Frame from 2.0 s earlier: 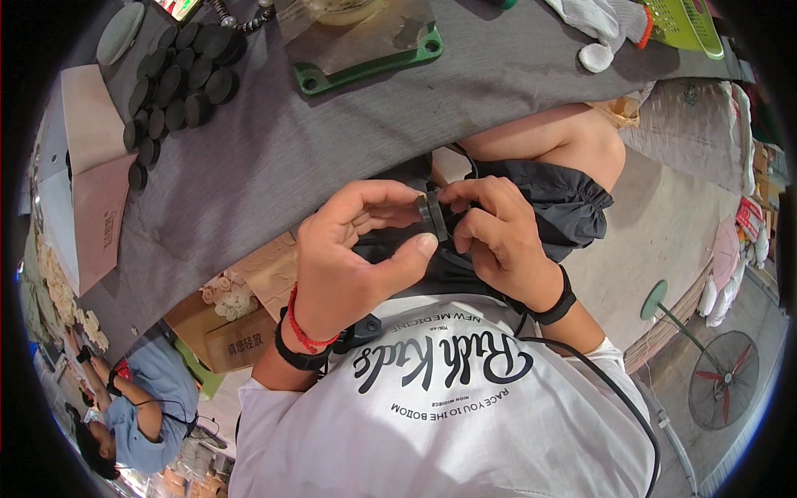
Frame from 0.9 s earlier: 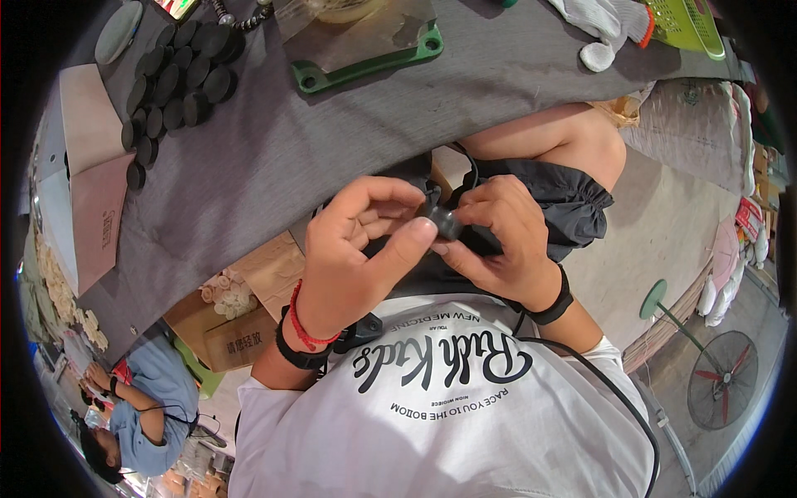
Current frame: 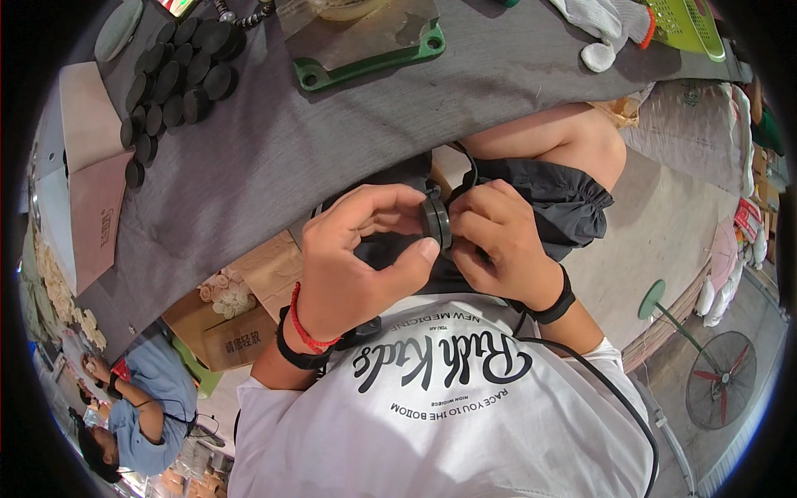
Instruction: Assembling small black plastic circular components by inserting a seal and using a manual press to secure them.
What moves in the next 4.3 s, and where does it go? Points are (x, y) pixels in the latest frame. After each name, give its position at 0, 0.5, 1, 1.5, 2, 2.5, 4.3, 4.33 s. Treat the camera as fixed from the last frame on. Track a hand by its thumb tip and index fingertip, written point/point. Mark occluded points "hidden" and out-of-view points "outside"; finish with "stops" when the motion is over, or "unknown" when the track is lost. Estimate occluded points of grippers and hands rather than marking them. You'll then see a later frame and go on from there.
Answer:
black round plastic component: (436, 220) (439, 224) (439, 223) (528, 96) hidden hidden hidden hidden
black round plastic component: hidden hidden hidden outside outside outside (436, 219) (436, 219)
left hand: (425, 244)/(419, 197) (426, 246)/(422, 202) (425, 243)/(421, 197) (370, 162)/(362, 135) (346, 146)/(341, 131) (358, 151)/(353, 140) unknown
right hand: (461, 244)/(446, 220) (472, 234)/(468, 233) (470, 231)/(459, 213) (537, 105)/(506, 90) unknown

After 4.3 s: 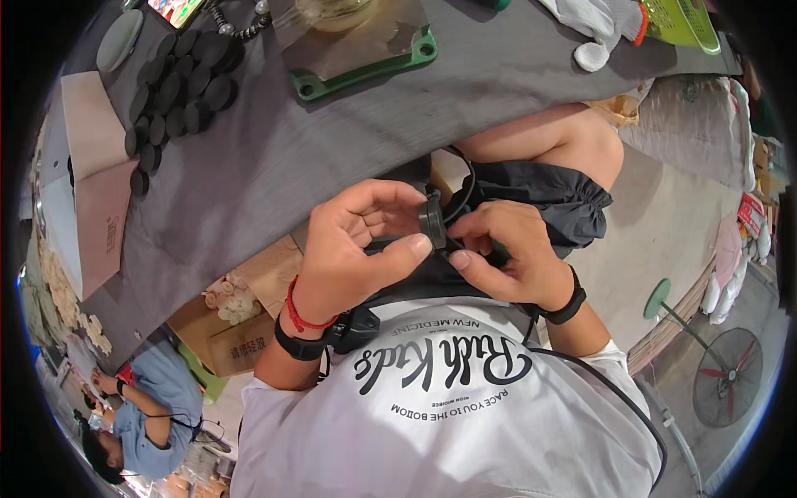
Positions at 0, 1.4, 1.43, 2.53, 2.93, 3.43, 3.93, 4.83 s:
black round plastic component: (432, 223) (446, 210) (445, 210) (449, 196) (528, 38) hidden hidden hidden
right hand: (455, 262)/(463, 249) (439, 232)/(470, 222) (439, 233)/(469, 221) (444, 227)/(440, 165) (541, 47)/(523, 49) outside outside (461, 244)/(471, 174)

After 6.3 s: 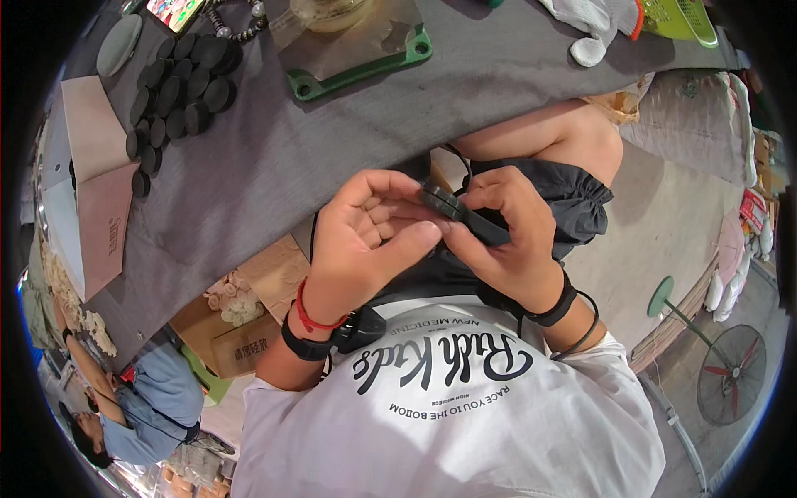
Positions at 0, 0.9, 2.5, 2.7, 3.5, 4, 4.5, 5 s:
black round plastic component: (442, 202) (430, 213) outside outside outside outside outside (345, 127)
left hand: (431, 233)/(420, 186) (424, 240)/(415, 187) (355, 15)/outside (350, 21)/outside (335, 18)/outside (332, 20)/outside (362, 17)/outside (358, 149)/(314, 55)
right hand: (441, 236)/(462, 209) (461, 249)/(491, 250) unknown

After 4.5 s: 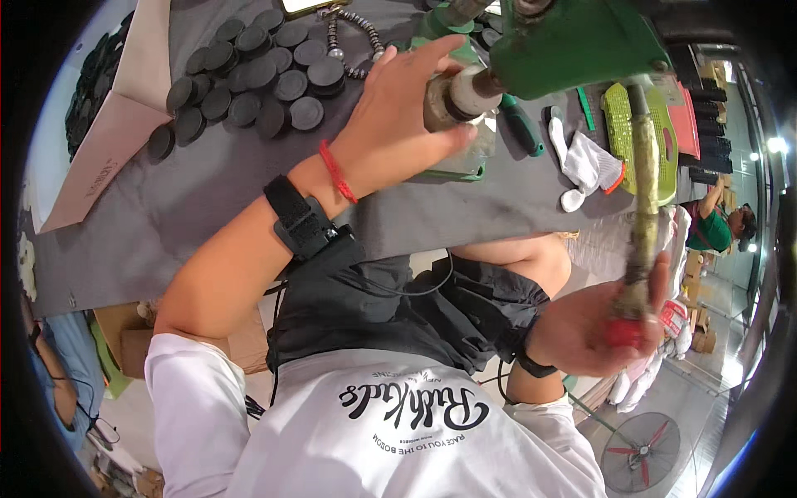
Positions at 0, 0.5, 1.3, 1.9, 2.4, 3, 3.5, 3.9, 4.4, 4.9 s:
black round plastic component: (453, 100) (429, 223) (447, 306) (438, 311) (440, 311) (442, 310) (444, 313) (454, 324) hidden hidden
left hand: (459, 130)/(466, 46) (432, 243)/(429, 152) (441, 325)/(441, 284) (432, 331)/(437, 289) unknown
right hand: (638, 366)/(660, 316) (554, 283)/(600, 229) (445, 329)/(468, 288) (448, 343)/(457, 330) (447, 344)/(466, 344) (452, 345)/(460, 339) (448, 339)/(460, 300) (446, 334)/(460, 301) (510, 496)/outside (480, 457)/(502, 471)

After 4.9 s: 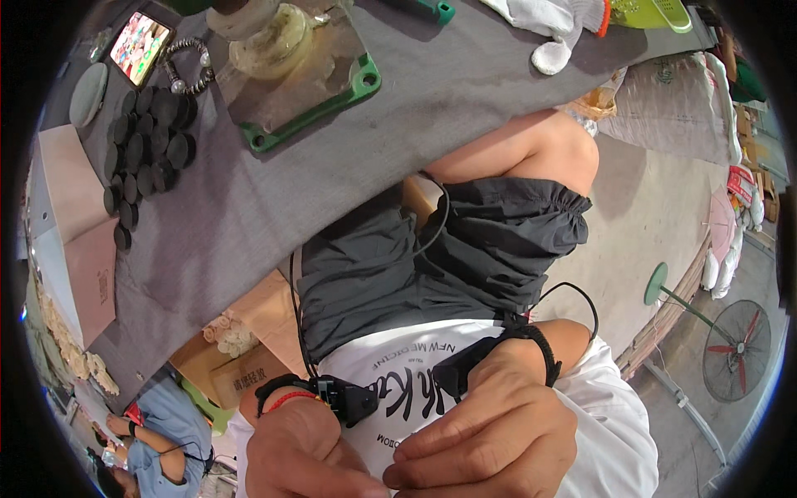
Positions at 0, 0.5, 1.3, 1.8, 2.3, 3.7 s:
black round plastic component: hidden hidden (403, 261) (405, 280) (402, 276) outside
left hand: outside outside (407, 300)/(385, 237) (405, 314)/(388, 255) (403, 311)/(385, 254) (358, 143)/(373, 134)
right hand: outside outside (420, 278)/(417, 252) (449, 307)/(469, 300) (446, 313)/(474, 301) unknown

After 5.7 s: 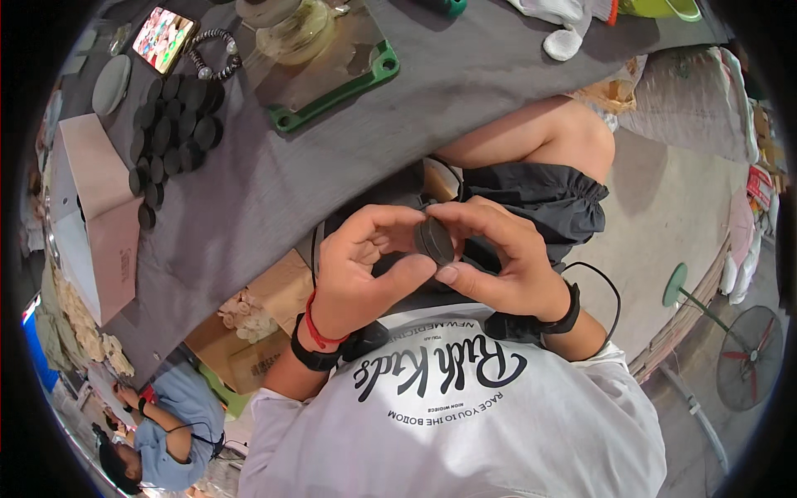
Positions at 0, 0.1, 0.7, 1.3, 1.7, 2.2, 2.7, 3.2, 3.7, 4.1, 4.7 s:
black round plastic component: (433, 242) (431, 240) (303, 33) (285, 32) (289, 29) (290, 29) (284, 31) (284, 31) (285, 31) (282, 22) (404, 235)
left hand: (427, 267)/(417, 212) (421, 263)/(418, 215) (252, 63)/(247, 31) (313, 48)/outside (322, 54)/outside (315, 45)/outside (310, 44)/outside (313, 53)/outside (311, 49)/outside (306, 41)/outside (378, 244)/(379, 162)
right hand: (443, 272)/(433, 213) (438, 273)/(428, 213) (317, 56)/outside unknown

